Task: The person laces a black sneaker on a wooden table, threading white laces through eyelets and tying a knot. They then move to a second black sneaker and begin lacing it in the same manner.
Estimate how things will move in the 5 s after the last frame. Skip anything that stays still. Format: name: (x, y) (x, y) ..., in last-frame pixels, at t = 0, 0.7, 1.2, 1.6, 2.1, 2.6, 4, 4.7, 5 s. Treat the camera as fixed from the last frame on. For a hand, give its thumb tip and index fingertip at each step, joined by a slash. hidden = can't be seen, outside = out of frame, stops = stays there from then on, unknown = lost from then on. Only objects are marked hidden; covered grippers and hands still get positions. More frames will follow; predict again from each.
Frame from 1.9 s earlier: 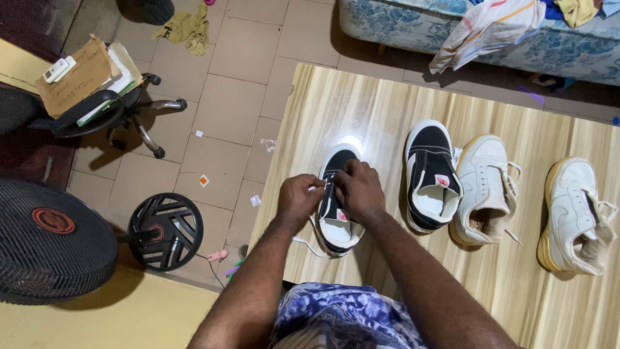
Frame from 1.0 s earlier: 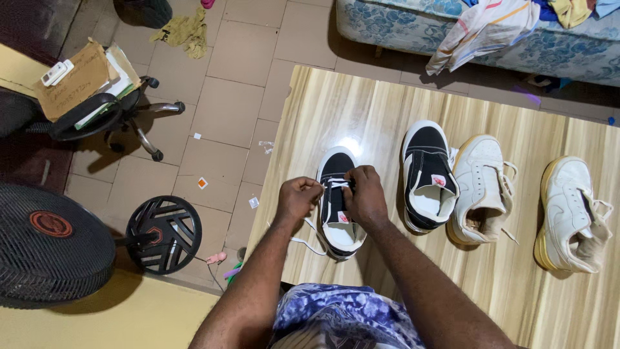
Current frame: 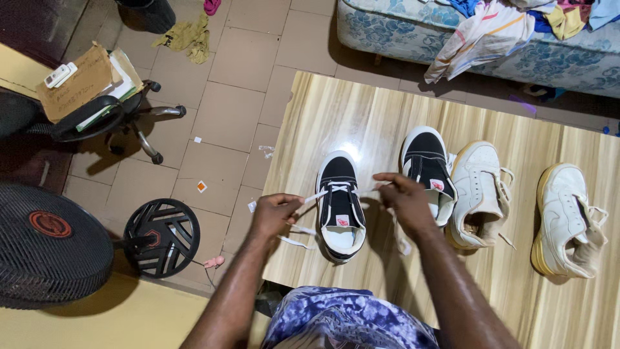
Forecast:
white shoelace: (338, 189) (317, 214) (309, 210) (281, 194) (332, 257) (334, 245) (351, 195) stops
left hand: (302, 202)/(304, 201) (304, 215)/(315, 176) (293, 197)/(290, 175) (271, 185)/(276, 165) (272, 215)/(286, 187) (355, 346)/(367, 339) (349, 201)/(348, 202) (347, 200)/(343, 199) (345, 197)/(343, 196)
right hand: (380, 187)/(375, 179) (323, 245)/(320, 205) (334, 256)/(324, 260) (314, 343)/(306, 333) outside/(294, 343) outside (366, 207)/(364, 209) (360, 200)/(360, 196) (359, 199)/(359, 196)

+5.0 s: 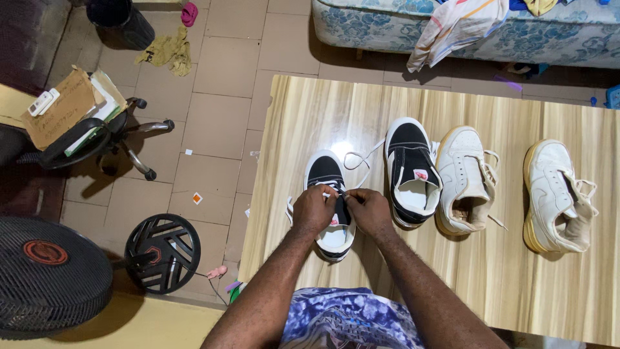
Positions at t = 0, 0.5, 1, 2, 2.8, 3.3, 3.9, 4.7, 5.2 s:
white shoelace: (337, 191) (336, 190) (363, 196) (342, 195) (345, 196) (339, 193) (341, 192) (362, 190) (331, 190)
left hand: (334, 197)/(332, 197) (339, 193)/(336, 195) (339, 211)/(315, 174) (340, 205)/(338, 194) (343, 200)/(342, 201) (328, 204)/(322, 185) (332, 205)/(319, 184) (328, 207)/(315, 188) (322, 199)/(320, 196)
right hand: (348, 198)/(348, 195) (347, 192)/(345, 193) (547, 194)/(532, 198) (352, 210)/(350, 197) (353, 194)/(350, 203) (354, 197)/(353, 207) (357, 183)/(356, 191) outside/(600, 82) (336, 193)/(338, 191)

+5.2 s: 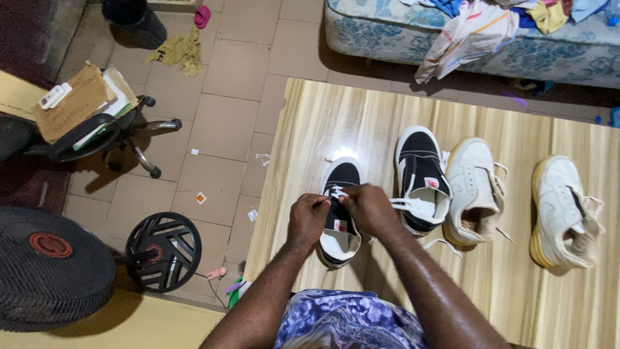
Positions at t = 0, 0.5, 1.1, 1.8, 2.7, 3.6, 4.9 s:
left hand: (328, 202)/(326, 199) (324, 201)/(323, 200) (324, 199)/(326, 201) (233, 208)/(232, 209) (302, 207)/(297, 183) (301, 209)/(300, 193) (315, 200)/(304, 192)
right hand: (344, 197)/(345, 195) (331, 206)/(334, 204) (330, 204)/(333, 203) (367, 200)/(367, 194) (346, 209)/(359, 185) (348, 208)/(358, 193) (376, 209)/(381, 228)

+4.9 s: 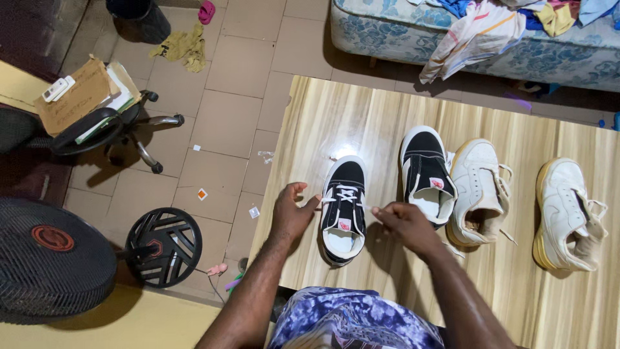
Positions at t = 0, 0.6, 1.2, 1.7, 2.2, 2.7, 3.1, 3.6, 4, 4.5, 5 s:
white shoelace: (345, 196) (362, 207) (360, 209) (363, 202) (339, 195) (337, 196) (336, 195) (328, 203) (329, 204) (343, 198) (341, 198)
left hand: (317, 198)/(307, 190) (441, 245)/(447, 251) (440, 274)/(416, 280) (346, 223)/(327, 198) (329, 205)/(328, 204) (327, 206)/(327, 206) (325, 204)/(328, 207) (216, 215)/(222, 217) (222, 230)/(225, 233) (325, 211)/(325, 198) (326, 210)/(326, 204)
right hand: (378, 208)/(383, 227) (562, 271)/(527, 265) (428, 221)/(413, 225) (435, 168)/(421, 168) (340, 202)/(344, 205) (337, 206)/(341, 205) (333, 205)/(338, 208) (356, 208)/(362, 207) (351, 206)/(351, 196) (351, 218)/(370, 188) (354, 217)/(374, 192)

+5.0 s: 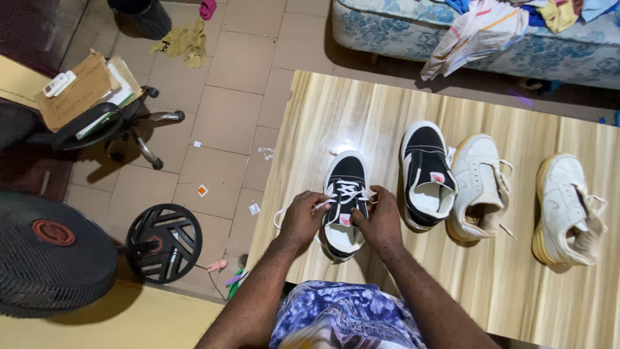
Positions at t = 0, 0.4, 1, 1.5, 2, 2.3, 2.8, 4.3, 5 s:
white shoelace: (341, 194) (329, 197) (338, 193) (339, 194) (340, 194) (331, 194) (321, 194) (345, 195) (362, 204)
left hand: (326, 206)/(325, 200) (285, 203)/(284, 203) (327, 204)/(326, 191) (324, 204)/(321, 205) (318, 190)/(321, 204) (275, 172)/(283, 172) (121, 169)/(133, 158) (354, 208)/(358, 193) (346, 226)/(317, 184)
right hand: (354, 213)/(374, 188) (358, 211)/(374, 191) (351, 209)/(355, 193) (359, 205)/(362, 195) (351, 213)/(362, 204) (350, 214)/(361, 204) (352, 214)/(364, 203) (363, 205)/(362, 208) (518, 177)/(508, 186)

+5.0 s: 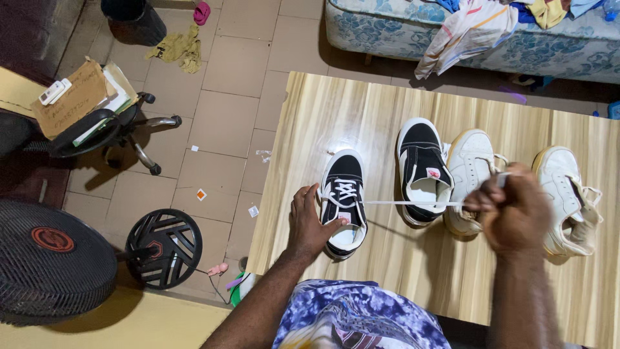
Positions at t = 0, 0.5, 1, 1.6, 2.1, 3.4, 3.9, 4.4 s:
white shoelace: (360, 202) (357, 198) (349, 194) (347, 191) (345, 192) (344, 194) (346, 195) (357, 196)
left hand: (345, 224)/(315, 184) (342, 219)/(327, 192) (350, 208)/(347, 197) (351, 210)/(347, 202) (344, 212)/(332, 191) (318, 194)/(318, 199) (318, 195)/(308, 196) (342, 221)/(329, 203)
right hand: (514, 171)/(504, 180) (413, 213)/(414, 201) (362, 210)/(360, 200) (362, 198)/(358, 207) (364, 204)/(366, 221) (374, 209)/(374, 224) (382, 208)/(385, 227) (529, 179)/(505, 201)

